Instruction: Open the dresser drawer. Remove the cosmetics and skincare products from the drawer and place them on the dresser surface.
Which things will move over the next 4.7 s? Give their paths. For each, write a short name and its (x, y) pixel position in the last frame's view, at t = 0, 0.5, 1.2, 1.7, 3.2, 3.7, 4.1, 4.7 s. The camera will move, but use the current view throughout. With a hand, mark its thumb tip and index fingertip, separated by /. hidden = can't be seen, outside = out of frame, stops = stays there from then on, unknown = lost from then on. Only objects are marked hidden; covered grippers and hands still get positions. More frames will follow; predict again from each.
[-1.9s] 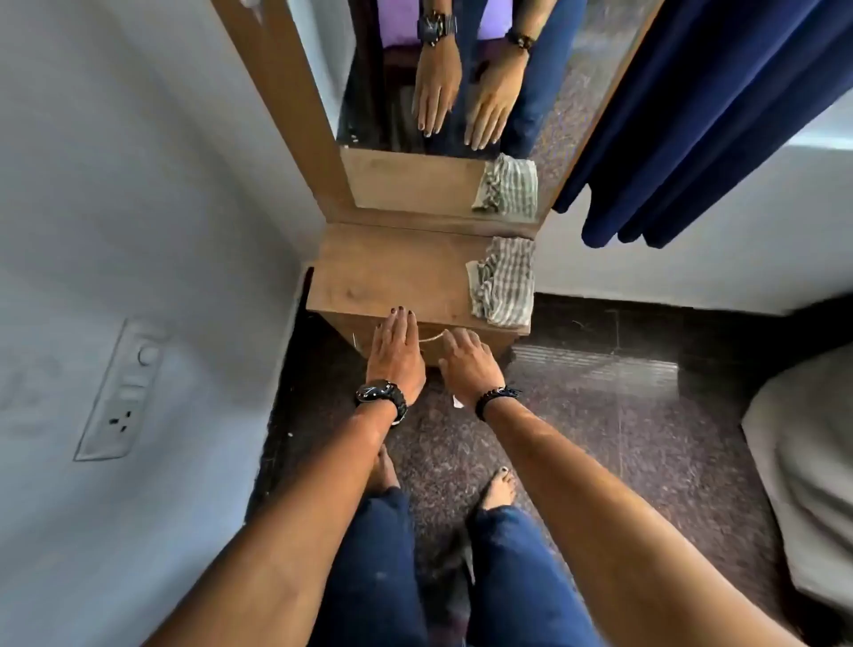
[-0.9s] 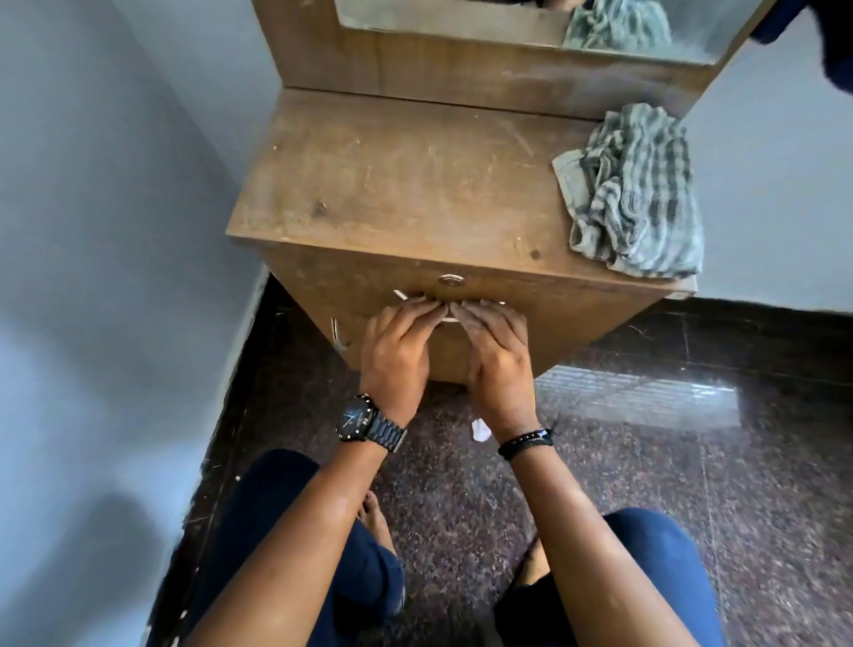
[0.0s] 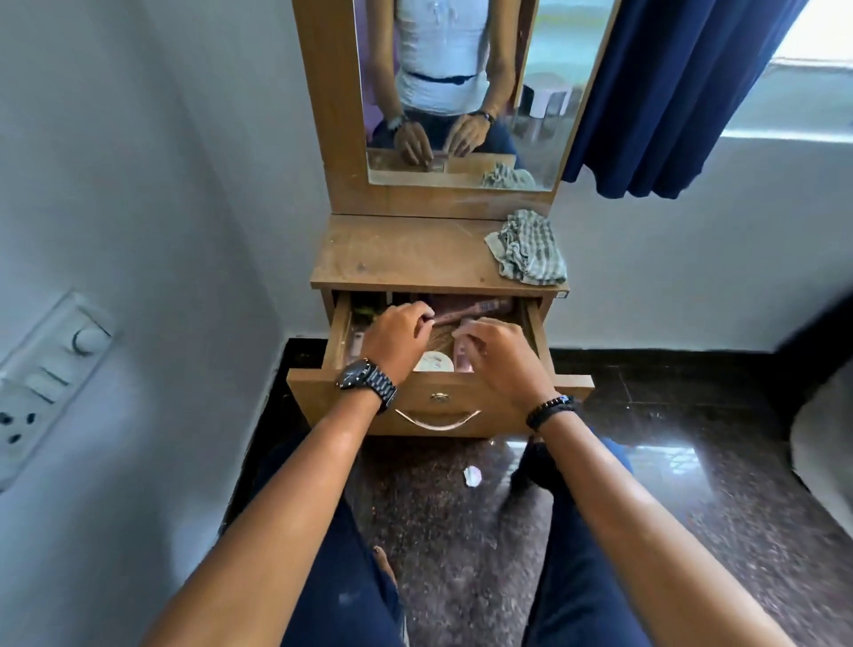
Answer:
glitter nail polish with black cap: hidden hidden (377, 334) (377, 334) (397, 311) (347, 217) (357, 202) (357, 198)
white-labelled nail polish with black cap: hidden (407, 326) (407, 326) (407, 326) (428, 313) (379, 210) (374, 205) (372, 200)
left hand: (431, 320)/(432, 314) (426, 354)/(426, 346) (430, 411)/(432, 387) (423, 407)/(419, 375) (405, 300)/(393, 292) (349, 210)/(347, 199) (359, 201)/(349, 181) (356, 253)/(347, 233)
right hand: (467, 338)/(455, 341) (472, 358)/(468, 361) (473, 415)/(474, 402) (457, 424)/(459, 416) (431, 311)/(431, 304) (384, 204)/(383, 205) (372, 193)/(379, 194) (378, 250)/(377, 243)

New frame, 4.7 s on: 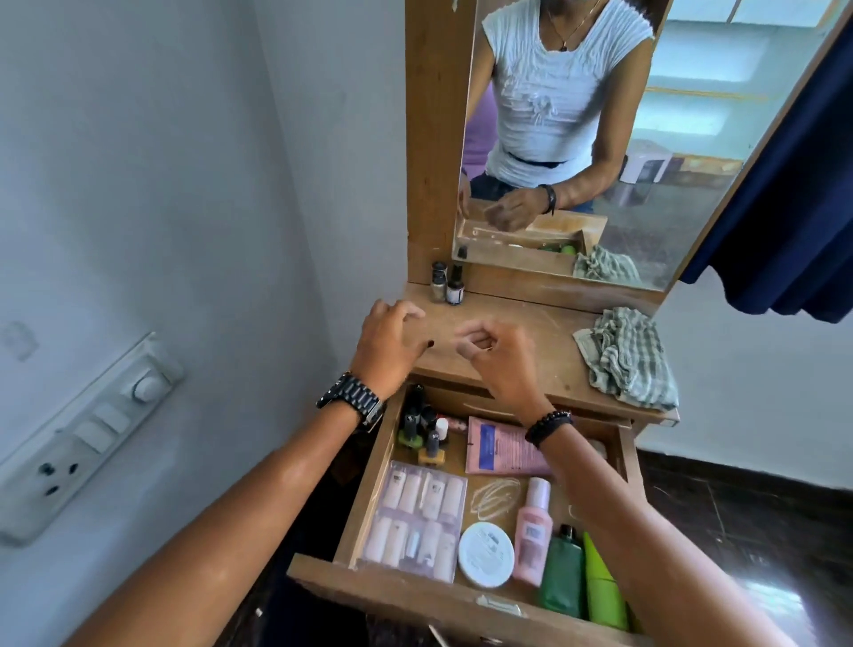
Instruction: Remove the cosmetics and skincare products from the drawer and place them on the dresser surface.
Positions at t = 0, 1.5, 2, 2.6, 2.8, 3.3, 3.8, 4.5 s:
yellow nail polish: (432, 450) (434, 304) (441, 295) (435, 295) (435, 295) (435, 295) (435, 295) hidden
dark nail polish with white cap: (441, 432) (461, 302) (457, 293) stops
lime green nail polish: (411, 432) (411, 432) (411, 432) (411, 432) (413, 441) (414, 438) (424, 336) (436, 301)
clear nail polish with black cap: hidden (427, 421) (427, 421) (427, 421) (430, 423) (440, 429) (461, 333) (456, 306)
left hand: (428, 338)/(421, 314) (428, 282)/(427, 271) (439, 277)/(434, 259) (406, 420)/(406, 397) (411, 435)/(407, 402) (415, 424)/(407, 410) (424, 318)/(423, 302) (432, 298)/(421, 273)
right hand: (454, 341)/(454, 333) (466, 285)/(468, 276) (461, 278)/(466, 270) (438, 417)/(435, 407) (431, 443)/(429, 409) (440, 430)/(444, 408) (456, 330)/(465, 315) (454, 307)/(472, 279)

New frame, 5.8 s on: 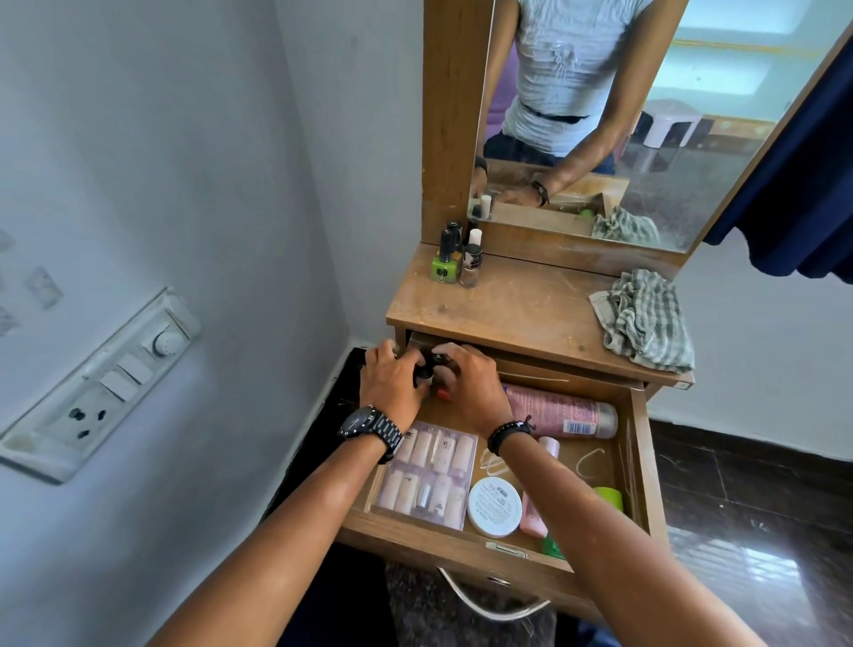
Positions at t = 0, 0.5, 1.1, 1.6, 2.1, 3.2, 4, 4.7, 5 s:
grey nail polish with white label: (421, 371) (427, 374) (444, 268) stops
beige square nail polish: (441, 370) (461, 375) (470, 285) stops
red and pink lip balm: (444, 395) (444, 395) (444, 395) (444, 395) (454, 403) (460, 389) (494, 416) (490, 398) (487, 394)
large pink lotion tube: (553, 414) (553, 414) (553, 414) (553, 414) (553, 414) (553, 414) (553, 414) (539, 420) (538, 433)
left hand: (430, 375)/(421, 358) (437, 372)/(424, 360) (451, 264)/(441, 246) (441, 282)/(432, 252) (447, 399)/(457, 378) (459, 387)/(464, 368) (494, 420)/(493, 411) (476, 401)/(476, 394) (474, 397)/(471, 393)
right hand: (441, 365)/(433, 353) (468, 358)/(470, 350) (479, 263)/(473, 254) (484, 274)/(486, 256) (469, 405)/(461, 401) (473, 406)/(466, 397) (588, 461)/(582, 463) (569, 430)/(551, 393) (555, 444)/(549, 407)

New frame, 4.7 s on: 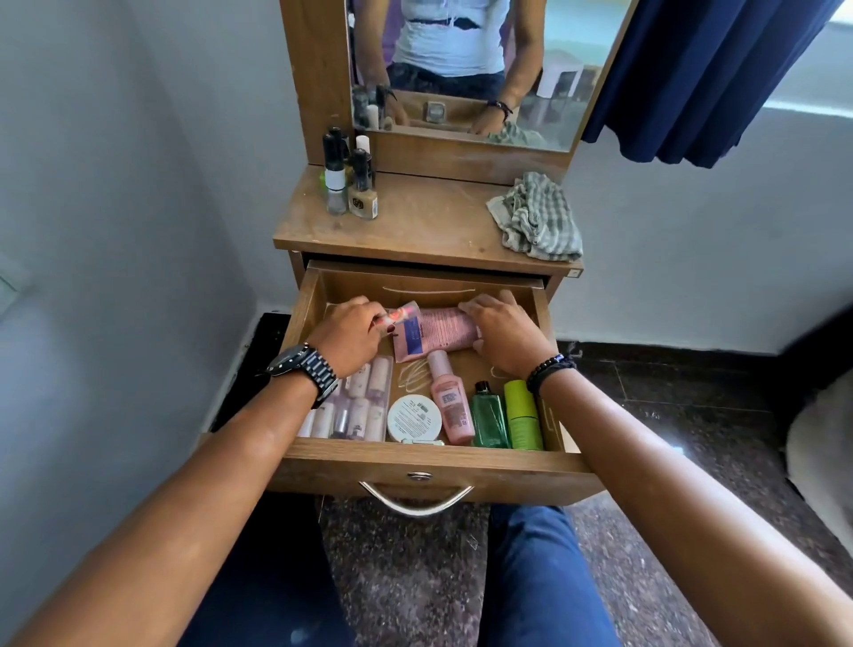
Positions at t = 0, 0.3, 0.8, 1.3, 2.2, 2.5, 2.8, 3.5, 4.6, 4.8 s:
red and pink lip balm: (400, 315) (396, 310) (382, 298) (378, 296) (315, 213) (314, 212) (304, 216) stops
small orange tube with black cap: hidden hidden (416, 312) (419, 314) (354, 221) stops
large pink lotion tube: (450, 328) (451, 340) (444, 342) (444, 342) (444, 342) (444, 342) (444, 342) (443, 339) (418, 303) (408, 280)
left hand: (384, 317)/(385, 312) (382, 312)/(380, 312) (369, 301)/(365, 301) (366, 298)/(362, 298) (315, 211)/(304, 218) (328, 204)/(300, 209) (312, 225)/(288, 209) (416, 355)/(418, 335) (367, 301)/(361, 280) (357, 313)/(352, 286)
right hand: (481, 335)/(461, 303) (467, 349)/(460, 316) (437, 300)/(433, 302) (427, 304)/(433, 307) (355, 220)/(357, 222) (358, 220)/(368, 214) (383, 242)/(381, 234) (442, 352)/(445, 319) (436, 335)/(440, 267) (464, 280)/(516, 228)

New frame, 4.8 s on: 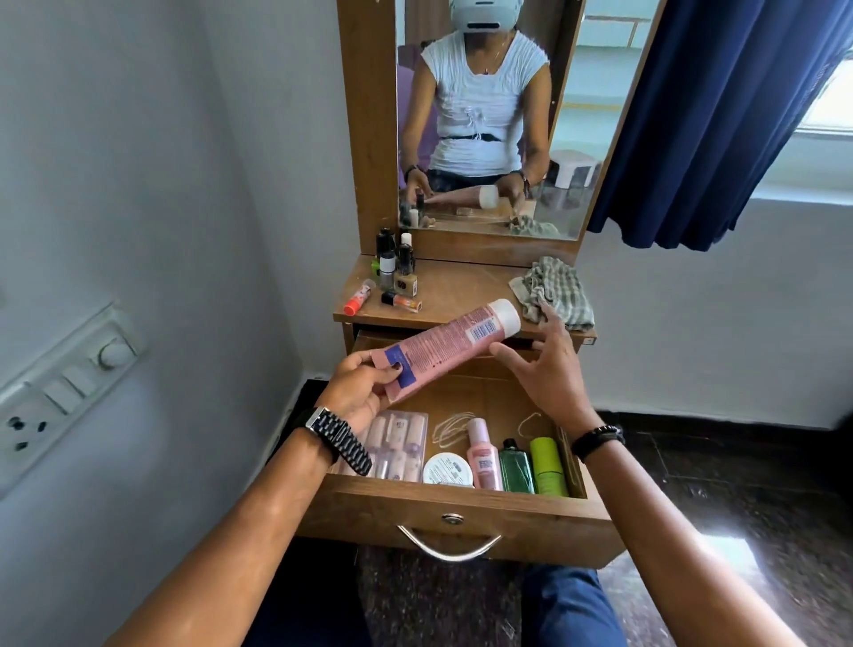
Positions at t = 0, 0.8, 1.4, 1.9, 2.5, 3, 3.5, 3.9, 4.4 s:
large pink lotion tube: (444, 348) (515, 289) (530, 289) (525, 281) stops
clear plastic case of press-on nails: (393, 447) (393, 447) (393, 447) (393, 447) (386, 451) (389, 430) (458, 353) (478, 297) (459, 279)
left hand: (400, 376)/(396, 353) (495, 340)/(488, 323) (514, 330)/(512, 312) (448, 375)/(455, 362) (390, 429)/(386, 413) (396, 400)/(393, 377) (427, 364)/(429, 355) (448, 305)/(450, 305) (456, 317)/(438, 296)
right hand: (490, 348)/(533, 306) (512, 311)/(517, 299) (534, 304)/(553, 297) (468, 338)/(465, 335) (412, 432)/(414, 425) (422, 397)/(416, 394) (492, 308)/(497, 300) (480, 313)/(481, 296) (463, 300)/(471, 281)

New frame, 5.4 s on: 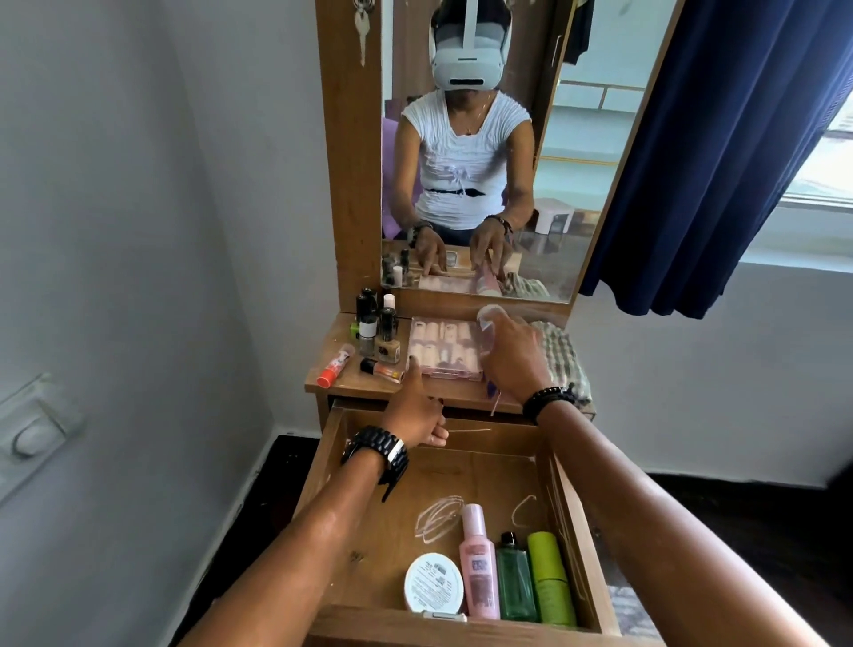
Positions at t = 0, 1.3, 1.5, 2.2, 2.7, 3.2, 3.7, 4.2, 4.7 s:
round white cream jar: (433, 584) (433, 584) (433, 584) (427, 539) (406, 384) (434, 345) (428, 332) stops
small pink bottle: (477, 563) (477, 562) (478, 555) (489, 509) (493, 413) (473, 330) (460, 329) stops
left hand: (441, 406)/(413, 352) (434, 522)/(429, 516) (444, 528)/(431, 521) (431, 533)/(425, 500) (405, 390)/(390, 367) (440, 354)/(414, 335) (423, 341)/(418, 320) (472, 439)/(470, 432) (496, 542)/(508, 530)
right hand: (493, 349)/(482, 319) (464, 530)/(466, 510) (472, 518)/(474, 502) (495, 459)/(495, 448) (514, 422)/(528, 396) (476, 339)/(484, 322) (467, 339)/(462, 343) (494, 440)/(484, 426) (532, 523)/(525, 524)

